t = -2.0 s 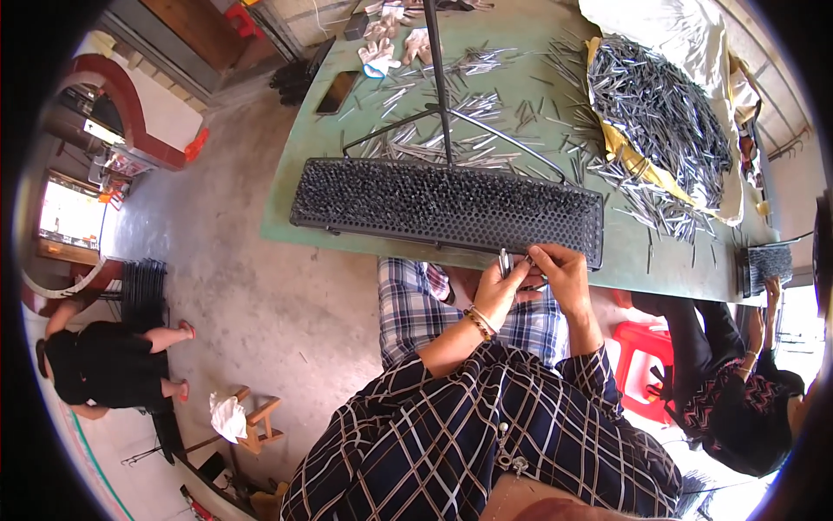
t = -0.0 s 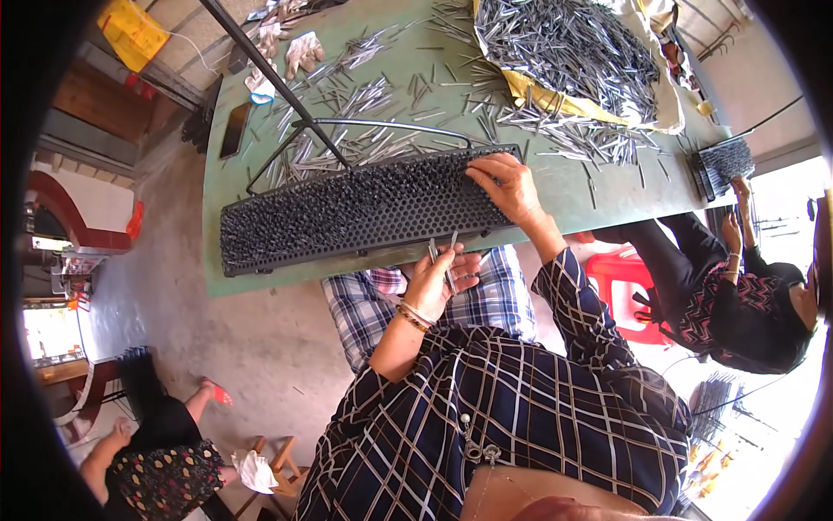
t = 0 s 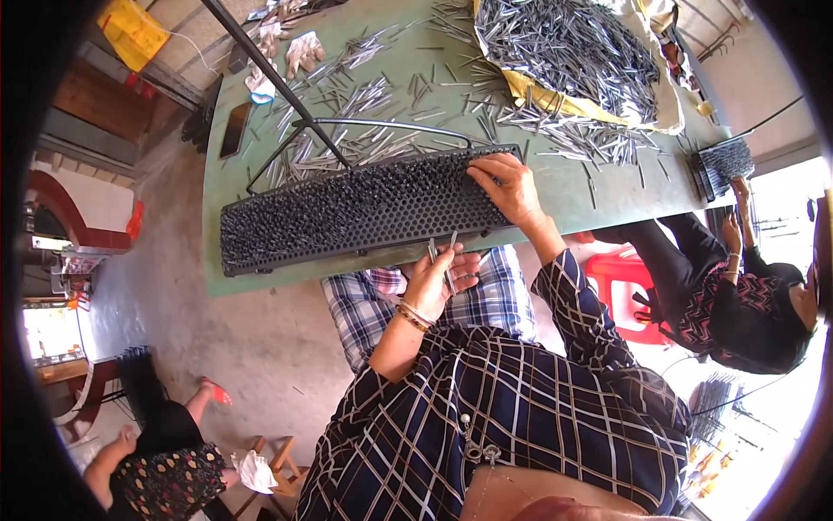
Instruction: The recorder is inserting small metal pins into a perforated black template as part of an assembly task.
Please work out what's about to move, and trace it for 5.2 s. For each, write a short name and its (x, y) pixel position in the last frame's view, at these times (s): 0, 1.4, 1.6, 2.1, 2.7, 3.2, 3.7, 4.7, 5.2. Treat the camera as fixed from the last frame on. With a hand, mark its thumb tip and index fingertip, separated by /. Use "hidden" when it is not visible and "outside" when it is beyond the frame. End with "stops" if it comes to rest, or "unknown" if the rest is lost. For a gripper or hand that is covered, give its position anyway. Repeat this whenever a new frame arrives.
small bunch of metal pins: (441, 259) (439, 256) (447, 251) (452, 252) (448, 257) (458, 258) (452, 250) stops
left hand: (449, 251)/(461, 248) (447, 244)/(459, 240) (457, 241)/(470, 235) (460, 245)/(474, 245) (460, 254)/(477, 252) (472, 256)/(486, 255) (466, 248)/(483, 248) (463, 257)/(475, 253) (466, 256)/(482, 252)
right hand: (475, 175)/(475, 167) (472, 197)/(474, 186) (468, 221)/(467, 219) (496, 162)/(497, 155) (488, 175)/(490, 168) (470, 246)/(468, 248) (503, 187)/(503, 183) (493, 170)/(495, 160) (497, 174)/(499, 162)

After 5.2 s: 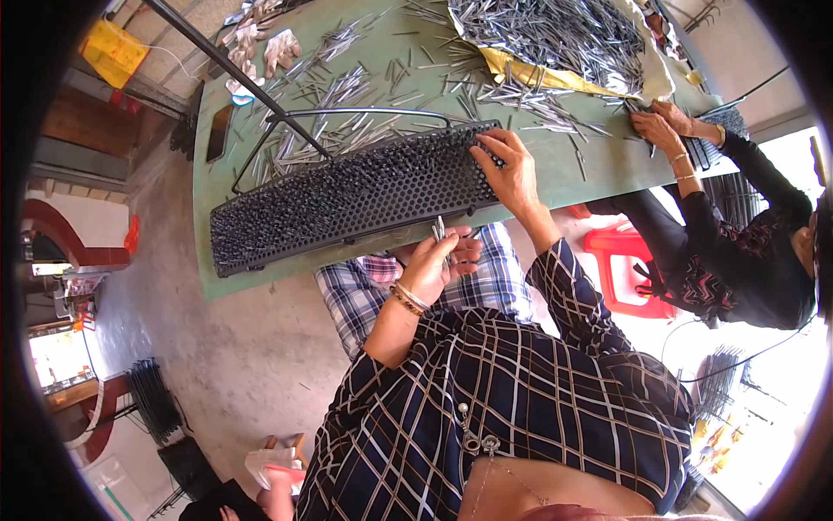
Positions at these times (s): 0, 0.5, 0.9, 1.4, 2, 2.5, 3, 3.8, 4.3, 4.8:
small bunch of metal pins: (440, 233) (442, 236) (442, 233) (434, 230) (445, 227) (448, 229) (447, 230) (451, 231) (459, 224) (467, 225)
left hand: (454, 236)/(470, 231) (457, 238)/(470, 233) (456, 236)/(471, 231) (447, 233)/(462, 229) (456, 226)/(472, 226) (456, 231)/(473, 232) (454, 232)/(471, 233) (460, 235)/(475, 236) (468, 228)/(487, 229) (479, 226)/(494, 230)
right hand: (479, 151)/(480, 139) (479, 156)/(477, 145) (475, 152)/(472, 139) (473, 158)/(474, 151) (463, 216)/(460, 216) (494, 135)/(493, 126) (488, 140)/(486, 133) (481, 151)/(478, 137) (498, 154)/(495, 148) (478, 212)/(471, 213)

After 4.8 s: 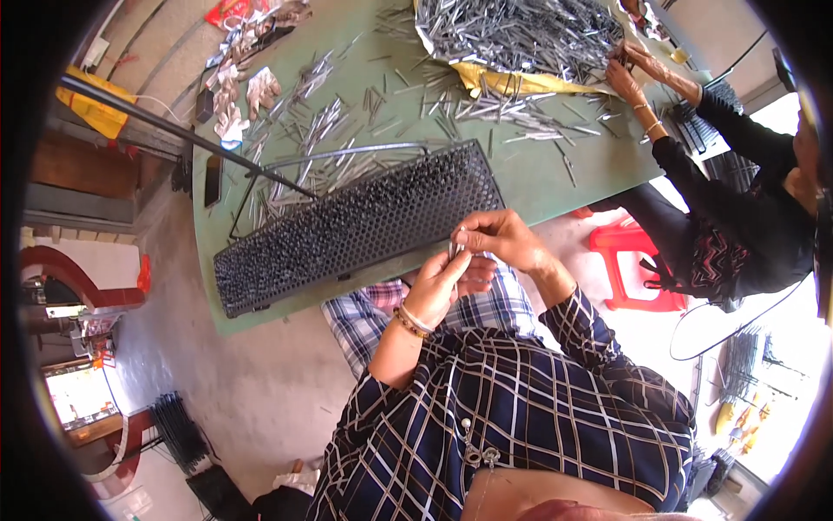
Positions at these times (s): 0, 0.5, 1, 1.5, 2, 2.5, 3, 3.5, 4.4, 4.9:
left hand: (464, 253)/(481, 254) (456, 253)/(475, 251) (459, 263)/(478, 261) (463, 268)/(481, 265) (466, 270)/(483, 266) unknown
right hand: (462, 239)/(456, 240) (491, 184)/(488, 180) (479, 148)/(478, 141) (475, 151)/(472, 144) (474, 160)/(468, 149) (484, 149)/(479, 141) (484, 159)/(479, 151) (472, 244)/(465, 239) (478, 163)/(475, 153) (510, 146)/(509, 139)

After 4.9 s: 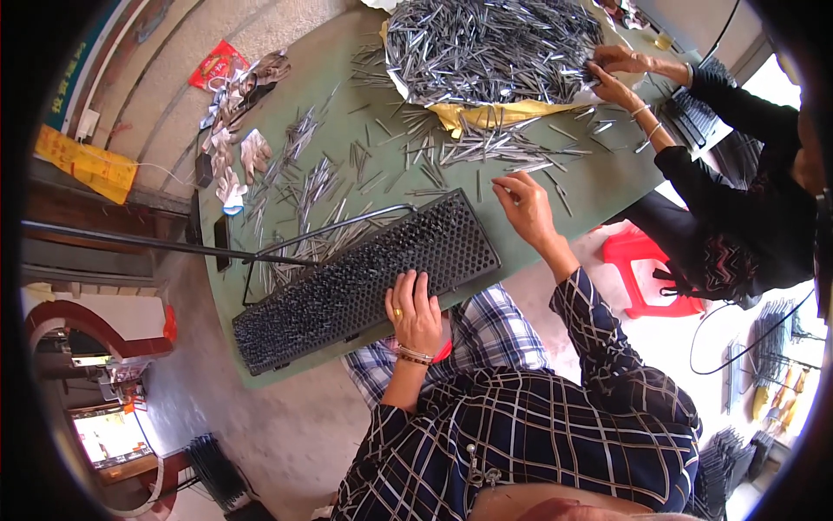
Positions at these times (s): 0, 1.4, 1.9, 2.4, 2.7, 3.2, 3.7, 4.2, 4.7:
large bunch of metal pins: hidden hidden hidden hidden (499, 52) (473, 78) (440, 113) (431, 125) (411, 258)
left hand: (434, 297)/(422, 275) (438, 305)/(426, 287) (438, 304)/(427, 288) (436, 299)/(426, 281) (433, 240)/(427, 223) (430, 79)/(456, 84) (419, 95)/(432, 97) (435, 106)/(441, 113) (421, 249)/(433, 239)
right hand: (496, 188)/(495, 180) (494, 71)/(517, 63) (502, 71)/(518, 65) (502, 56)/(516, 55) (488, 49)/(505, 56) (442, 116)/(449, 115) (471, 81)/(451, 88) (476, 119)/(449, 123) (484, 184)/(462, 190)

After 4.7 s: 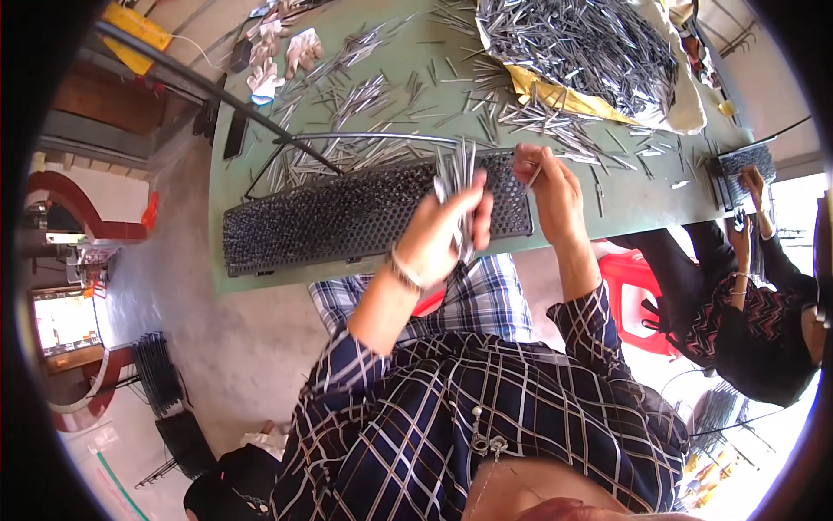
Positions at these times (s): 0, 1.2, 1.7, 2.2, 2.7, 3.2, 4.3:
large bunch of metal pins: (459, 193) (417, 264) (439, 273) (433, 264) (429, 258) (440, 251) (428, 261)
left hand: (476, 187)/(486, 183) (427, 264)/(433, 266) (447, 283)/(451, 289) (445, 265)/(453, 267) (441, 264)/(449, 261) (448, 261)/(453, 258) (443, 266)/(446, 264)
right hand: (548, 151)/(522, 149) (447, 187)/(450, 173) (427, 243)/(427, 237) (464, 180)/(465, 170) (447, 221)/(452, 213) (458, 210)/(460, 211) (473, 176)/(475, 170)

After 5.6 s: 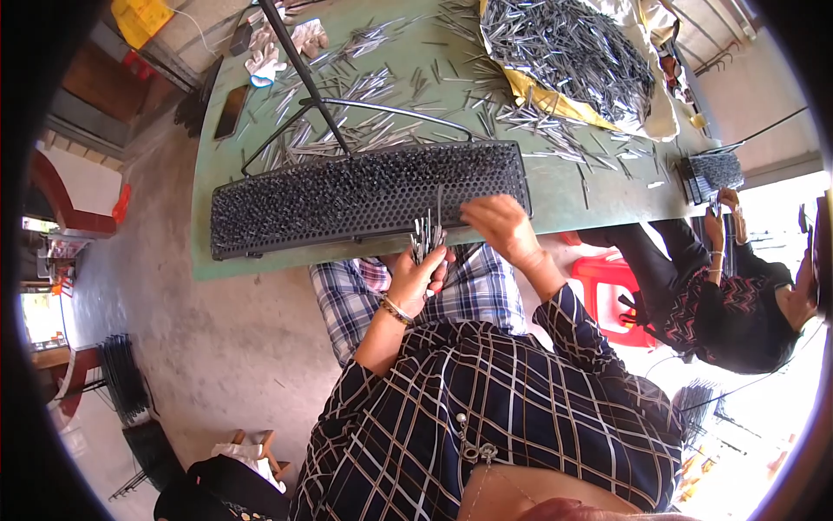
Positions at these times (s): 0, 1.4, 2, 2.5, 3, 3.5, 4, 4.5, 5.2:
large bunch of metal pins: (426, 242) (445, 247) (430, 239) (427, 243) (432, 242) stops
left hand: (442, 247)/(442, 242) (458, 257)/(461, 247) (442, 240)/(448, 240) (443, 243)/(446, 244) (448, 245)/(451, 242) (452, 251)/(455, 245) stops
right hand: (473, 218)/(469, 201) (475, 189)/(466, 181) (479, 175)/(469, 174) (482, 198)/(473, 194) (470, 220)/(466, 219) (497, 165)/(498, 156) (494, 172)/(495, 164) (492, 176)/(495, 168) (489, 174)/(488, 165)

